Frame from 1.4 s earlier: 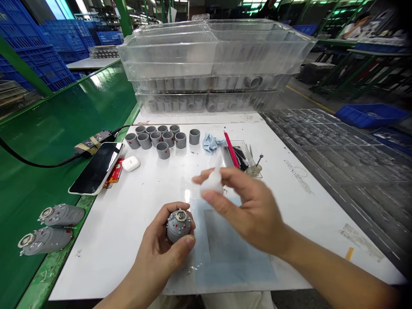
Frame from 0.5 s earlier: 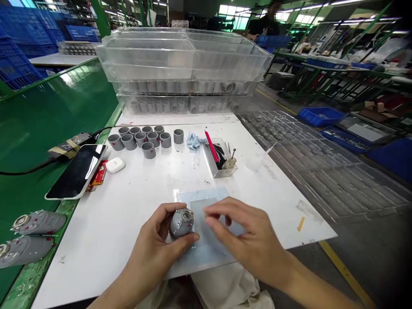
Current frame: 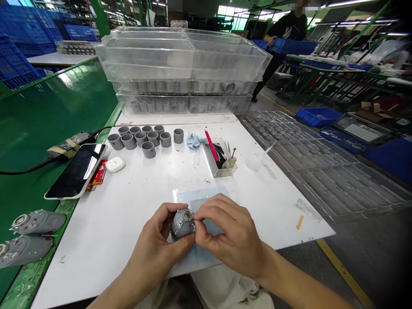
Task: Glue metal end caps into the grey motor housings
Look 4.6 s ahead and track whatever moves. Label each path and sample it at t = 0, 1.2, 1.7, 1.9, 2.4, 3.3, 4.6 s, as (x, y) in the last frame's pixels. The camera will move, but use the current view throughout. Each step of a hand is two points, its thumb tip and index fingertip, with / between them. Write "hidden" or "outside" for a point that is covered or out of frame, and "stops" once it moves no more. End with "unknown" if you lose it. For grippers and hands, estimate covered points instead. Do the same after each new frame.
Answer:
grey motor housing with metal end cap: (183, 224) (185, 217) stops
white glue squeeze bottle: (254, 160) (287, 154) (255, 182) (248, 187) (240, 188) (287, 160) (255, 159)
left hand: (197, 231)/(186, 209) (195, 220)/(186, 205) (192, 215)/(191, 205) (192, 215)/(191, 205) (193, 216)/(192, 206) (191, 215)/(192, 207) (194, 220)/(193, 205)
right hand: (202, 220)/(195, 223) (286, 153)/(278, 142) (267, 175)/(228, 184) (267, 188)/(224, 190) (248, 186)/(218, 192) (287, 154)/(290, 139) (213, 201)/(215, 203)

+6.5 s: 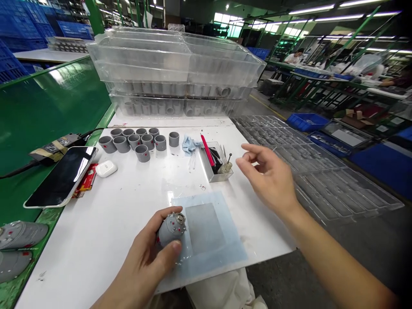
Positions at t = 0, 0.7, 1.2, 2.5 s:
thin metal rod tool: (229, 160) (250, 196) (225, 229) (263, 161)
left hand: (179, 233)/(178, 213) (180, 234)/(180, 227) (182, 232)/(181, 218) (180, 232)/(179, 222)
right hand: (237, 160)/(240, 148) (265, 191)/(259, 189) (238, 228)/(232, 227) (279, 155)/(269, 157)

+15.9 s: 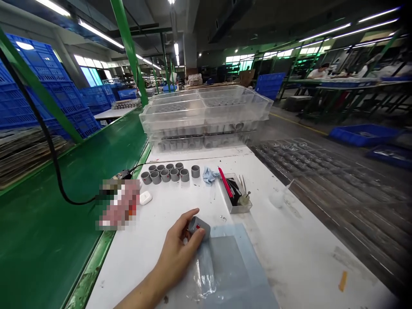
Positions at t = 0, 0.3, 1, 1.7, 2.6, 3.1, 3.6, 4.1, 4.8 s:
white glue squeeze bottle: (278, 198) (278, 198) (296, 213) (249, 209) (240, 210) (236, 210) stops
hollow grey housing with red mark: (200, 228) (198, 229) (206, 240) (198, 231) stops
left hand: (200, 225)/(197, 210) (203, 231)/(194, 226) (207, 239)/(207, 232) (199, 227)/(200, 223) (197, 224)/(199, 223) (205, 232)/(200, 223) stops

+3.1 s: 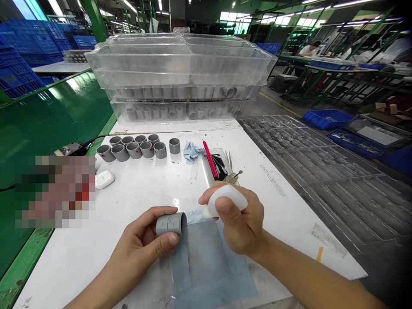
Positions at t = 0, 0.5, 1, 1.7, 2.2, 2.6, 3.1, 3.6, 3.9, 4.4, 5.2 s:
left hand: (180, 228)/(176, 211) (181, 229)/(177, 212) (180, 228)/(176, 212) (180, 228)/(177, 213) (179, 227)/(177, 217) (182, 230)/(180, 220) (184, 238)/(176, 215) stops
right hand: (218, 196)/(205, 215) (213, 197)/(204, 216) (214, 197)/(204, 215) (214, 193)/(201, 208) (215, 193)/(203, 211) (218, 195)/(205, 213) (217, 197)/(204, 210) (214, 194)/(204, 212) (210, 193)/(203, 211) (220, 185)/(204, 205) (213, 192)/(201, 207)

